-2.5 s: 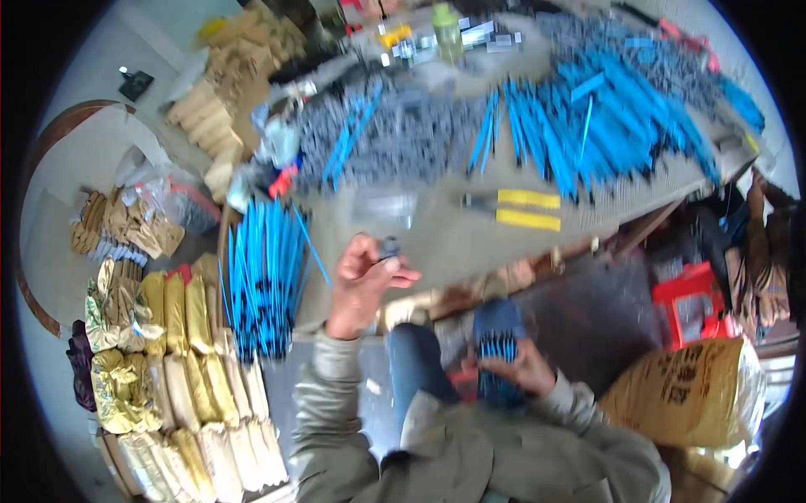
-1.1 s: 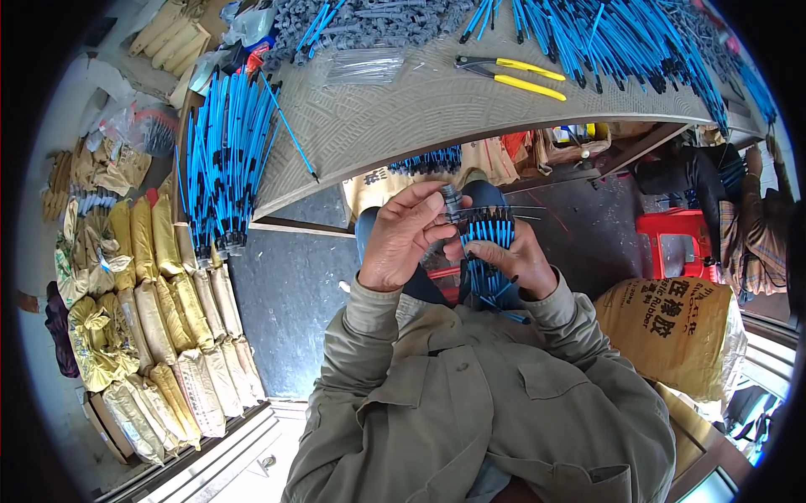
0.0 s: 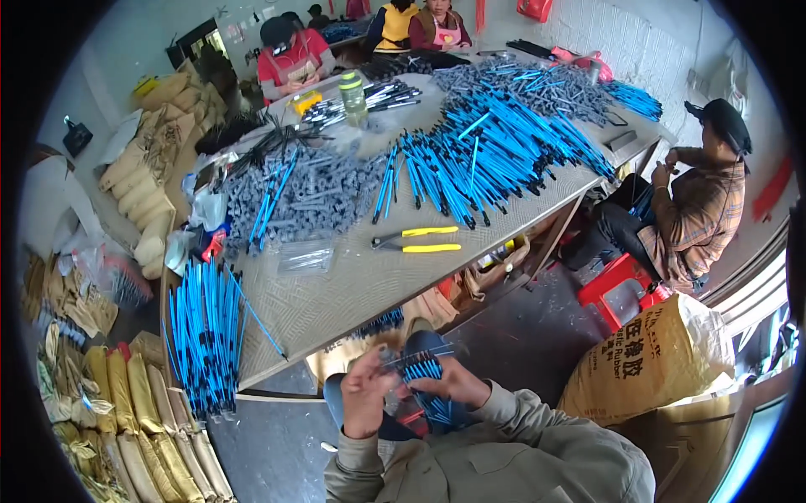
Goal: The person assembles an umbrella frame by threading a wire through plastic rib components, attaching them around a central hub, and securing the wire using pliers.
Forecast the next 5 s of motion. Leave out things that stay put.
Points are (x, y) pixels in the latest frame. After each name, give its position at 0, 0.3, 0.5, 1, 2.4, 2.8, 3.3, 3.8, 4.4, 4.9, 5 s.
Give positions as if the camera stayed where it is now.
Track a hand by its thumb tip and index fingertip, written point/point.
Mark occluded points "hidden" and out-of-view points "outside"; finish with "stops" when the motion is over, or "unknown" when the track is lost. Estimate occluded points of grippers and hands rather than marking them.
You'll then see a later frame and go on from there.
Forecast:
grey plastic umbrella hub: (388, 361) (389, 351) (390, 358) (394, 341) (390, 357) (392, 363) (389, 369) (392, 376) (387, 383) (390, 395) (392, 394)
wired bundle of blue umbrella ribs: (427, 384) (426, 374) (429, 381) (426, 367) (428, 382) (427, 383) (425, 385) (427, 388) (417, 397) (427, 402) (426, 402)
left hand: (392, 372)/(383, 347) (400, 364)/(381, 338) (401, 373)/(383, 349) (401, 361)/(385, 334) (398, 372)/(385, 350) (394, 374)/(386, 352) (392, 380)/(385, 358) (387, 385)/(387, 363) (386, 395)/(389, 371) (385, 401)/(396, 378) (387, 403)/(398, 380)
right hand: (414, 386)/(403, 366) (413, 378)/(404, 357) (414, 388)/(405, 368) (415, 369)/(409, 366) (410, 388)/(406, 375) (414, 378)/(410, 360) (413, 382)/(408, 366) (414, 382)/(409, 366) (413, 394)/(411, 375) (416, 406)/(411, 387) (417, 408)/(411, 387)

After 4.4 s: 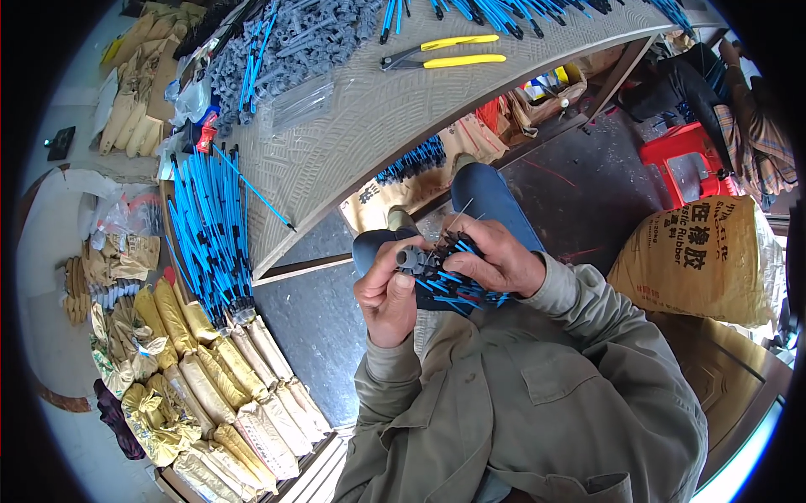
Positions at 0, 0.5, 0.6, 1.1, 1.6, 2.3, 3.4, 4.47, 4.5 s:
grey plastic umbrella hub: (411, 259) (415, 276) (417, 275) (419, 270) (412, 266) (426, 265) (423, 240) (399, 238) (397, 237)
wired bundle of blue umbrella ribs: (453, 274) (466, 282) (465, 283) (462, 277) (453, 276) (459, 271) (455, 249) (446, 244) (444, 244)
left hand: (407, 277)/(414, 240) (407, 288)/(423, 250) (409, 291)/(425, 252) (411, 288)/(423, 250) (398, 280)/(420, 248) (408, 277)/(433, 250) (431, 257)/(419, 218) (407, 244)/(403, 215) (406, 243)/(402, 214)
right hand: (447, 271)/(444, 243) (451, 290)/(444, 260) (453, 293)/(445, 261) (454, 291)/(441, 259) (449, 276)/(439, 259) (457, 281)/(443, 261) (445, 265)/(463, 248) (434, 249)/(431, 231) (433, 249)/(430, 230)

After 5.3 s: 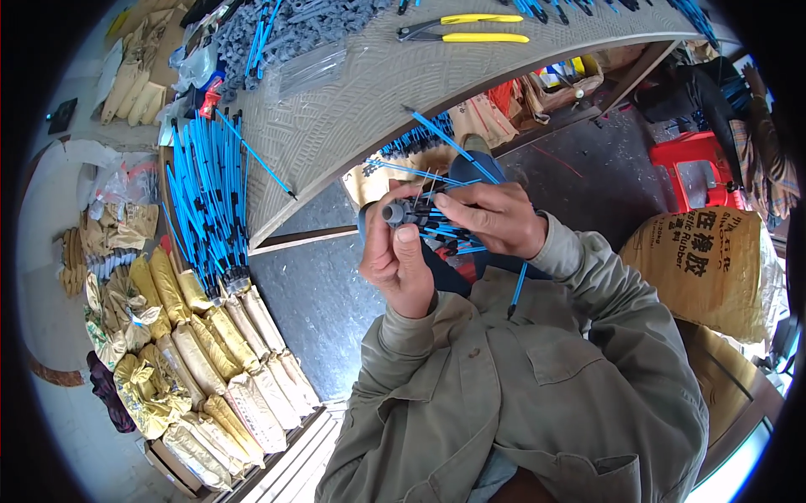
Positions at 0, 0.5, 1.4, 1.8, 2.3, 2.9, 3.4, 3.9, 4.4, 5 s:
grey plastic umbrella hub: (399, 213) (399, 234) (433, 245) (442, 250) (297, 317) (339, 292) (343, 314) (344, 309) (345, 306) (335, 300)
wired bundle of blue umbrella ribs: (442, 228) (444, 232) (485, 240) (494, 256) (348, 295) (337, 260) (336, 280) (335, 271) (340, 267) (333, 261)
yellow-handled pliers: (456, 28) (456, 28) (456, 28) (456, 28) (446, 23) (338, 209) (301, 269) (331, 243) (363, 265) (378, 260)
left hand: (406, 224)/(407, 193) (422, 245)/(412, 204) (469, 226)/(443, 216) (481, 235)/(453, 229) (308, 297)/(291, 303) (359, 277)/(335, 272) (368, 296)/(336, 292) (368, 291)/(337, 285) (363, 291)/(335, 286) (353, 285)/(328, 284)
right hand: (462, 218)/(437, 201) (471, 241)/(449, 215) (486, 243)/(487, 228) (483, 245)/(492, 240) (457, 39)/(469, 18) (362, 235)/(353, 224) (345, 304)/(330, 290) (367, 276)/(351, 258) (402, 235)/(379, 222) (394, 249)/(384, 235)

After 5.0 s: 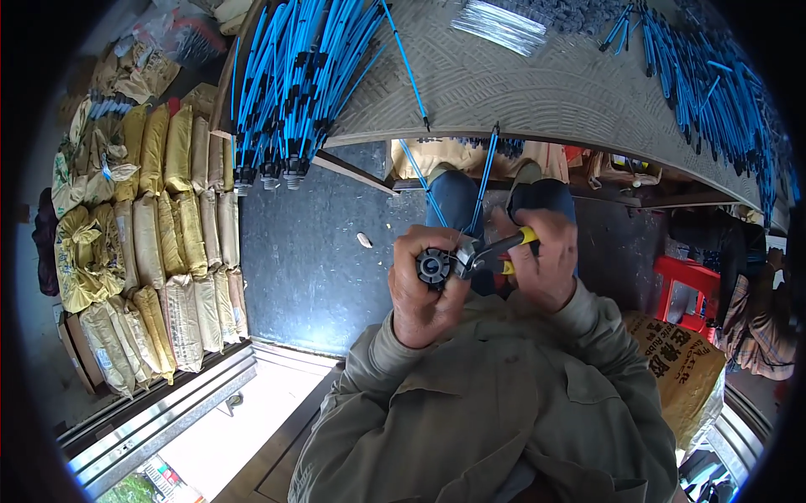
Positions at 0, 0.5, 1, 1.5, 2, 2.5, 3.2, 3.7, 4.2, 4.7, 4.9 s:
grey plastic umbrella hub: (433, 267) (447, 269) (434, 249) (432, 253) (466, 302) (456, 293) (447, 294) (450, 283) (454, 294) (446, 288) (435, 275)
wired bundle of blue umbrella ribs: (456, 224) (460, 232) (454, 213) (456, 218) (488, 277) (484, 254) (483, 257) (472, 243) (467, 258) (489, 288) (482, 298)
yellow-handled pliers: (504, 249) (545, 227) (520, 203) (514, 222) (556, 304) (549, 290) (544, 302) (540, 262) (546, 293) (520, 333) (538, 289)
left hand: (461, 260)/(439, 246) (469, 262)/(456, 253) (461, 247)/(444, 231) (453, 255)/(435, 235) (481, 306)/(497, 265) (498, 329)/(497, 265) (477, 345)/(495, 276) (501, 319)/(486, 253) (485, 341)/(486, 268) (467, 344)/(484, 261) (467, 320)/(467, 229)
right hand: (507, 243)/(514, 227) (529, 180)/(539, 170) (508, 173)/(505, 159) (513, 216)/(511, 212) (562, 316)/(576, 304) (563, 327)/(558, 261) (580, 343)/(552, 298) (563, 259)/(555, 240) (574, 317)/(569, 300) (537, 323)/(548, 352) (530, 310)/(526, 325)

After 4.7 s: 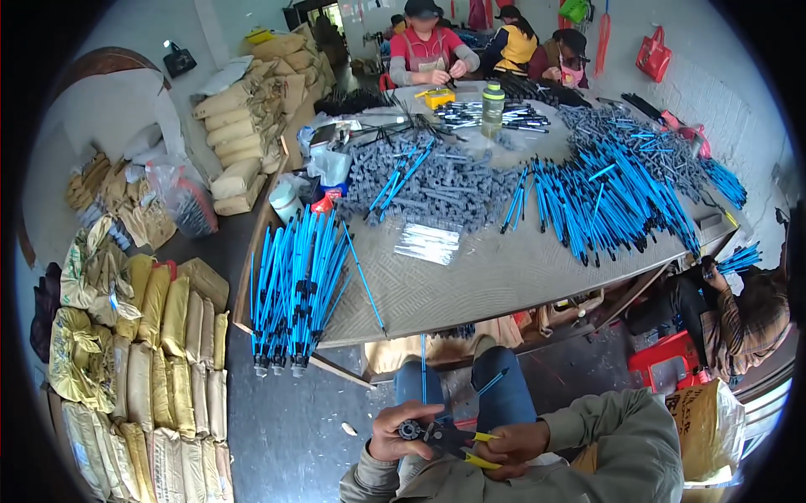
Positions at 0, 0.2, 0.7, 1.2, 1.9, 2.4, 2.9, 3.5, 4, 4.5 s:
grey plastic umbrella hub: (411, 430) (401, 422) (438, 420) (427, 429) (395, 446) (399, 444) (395, 440) (387, 438) (389, 439) (394, 433)
wired bundle of blue umbrella ribs: (441, 425) (436, 432) (453, 424) (433, 400) (429, 418) (428, 422) (424, 410) stops
yellow-handled pliers: (469, 446) (471, 416) (464, 379) (459, 384) (474, 381) (413, 375) (459, 405) (453, 409) (450, 396) (450, 395)
left hand: (432, 462)/(435, 410) (428, 447)/(419, 392) (466, 448)/(425, 380) (456, 426)/(442, 395) (432, 431)/(422, 420) (430, 431)/(421, 422) (424, 430)/(416, 420) stops
right hand: (487, 442)/(505, 460) (479, 435)/(482, 447) (448, 413)/(445, 402) (443, 418)/(443, 410) (445, 422)/(441, 412) (429, 416)/(419, 403) (476, 396)/(458, 380) (475, 402)/(466, 382) (452, 377)/(440, 373) (451, 373)/(438, 370)

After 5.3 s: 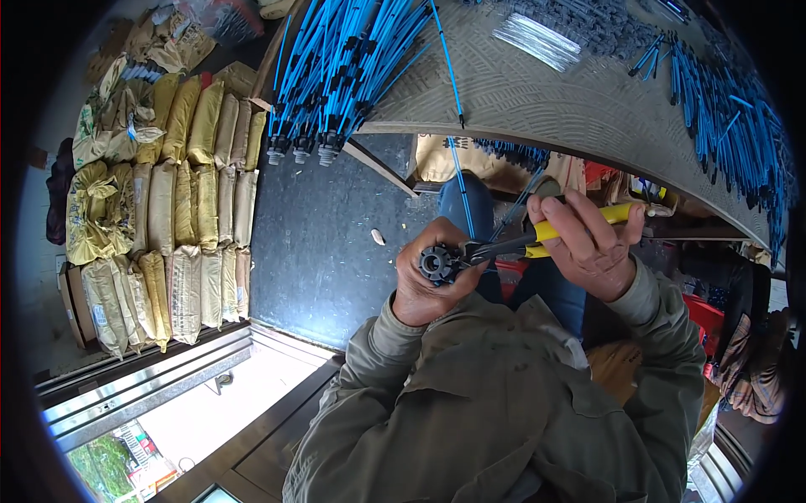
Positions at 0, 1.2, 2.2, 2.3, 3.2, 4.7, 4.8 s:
grey plastic umbrella hub: (438, 263) (439, 274) (426, 284) (432, 275) (444, 277) (430, 256) (428, 261)
wired bundle of blue umbrella ribs: (479, 236) (477, 249) (493, 258) (492, 254) (487, 246) (492, 249) (493, 251)
yellow-handled pliers: (535, 239) (535, 256) (527, 293) (532, 280) (539, 267) (520, 269) (524, 271)
left hand: (480, 265)/(470, 253) (483, 282)/(468, 257) (475, 338)/(483, 263) (475, 326)/(477, 255) (492, 323)/(486, 254) (467, 303)/(464, 241) (458, 302)/(459, 243)
right hand: (539, 209)/(542, 211) (552, 256)/(558, 242) (568, 317)/(553, 264) (563, 305)/(559, 250) (572, 272)/(574, 252) (530, 290)/(534, 263) (535, 291)/(538, 264)

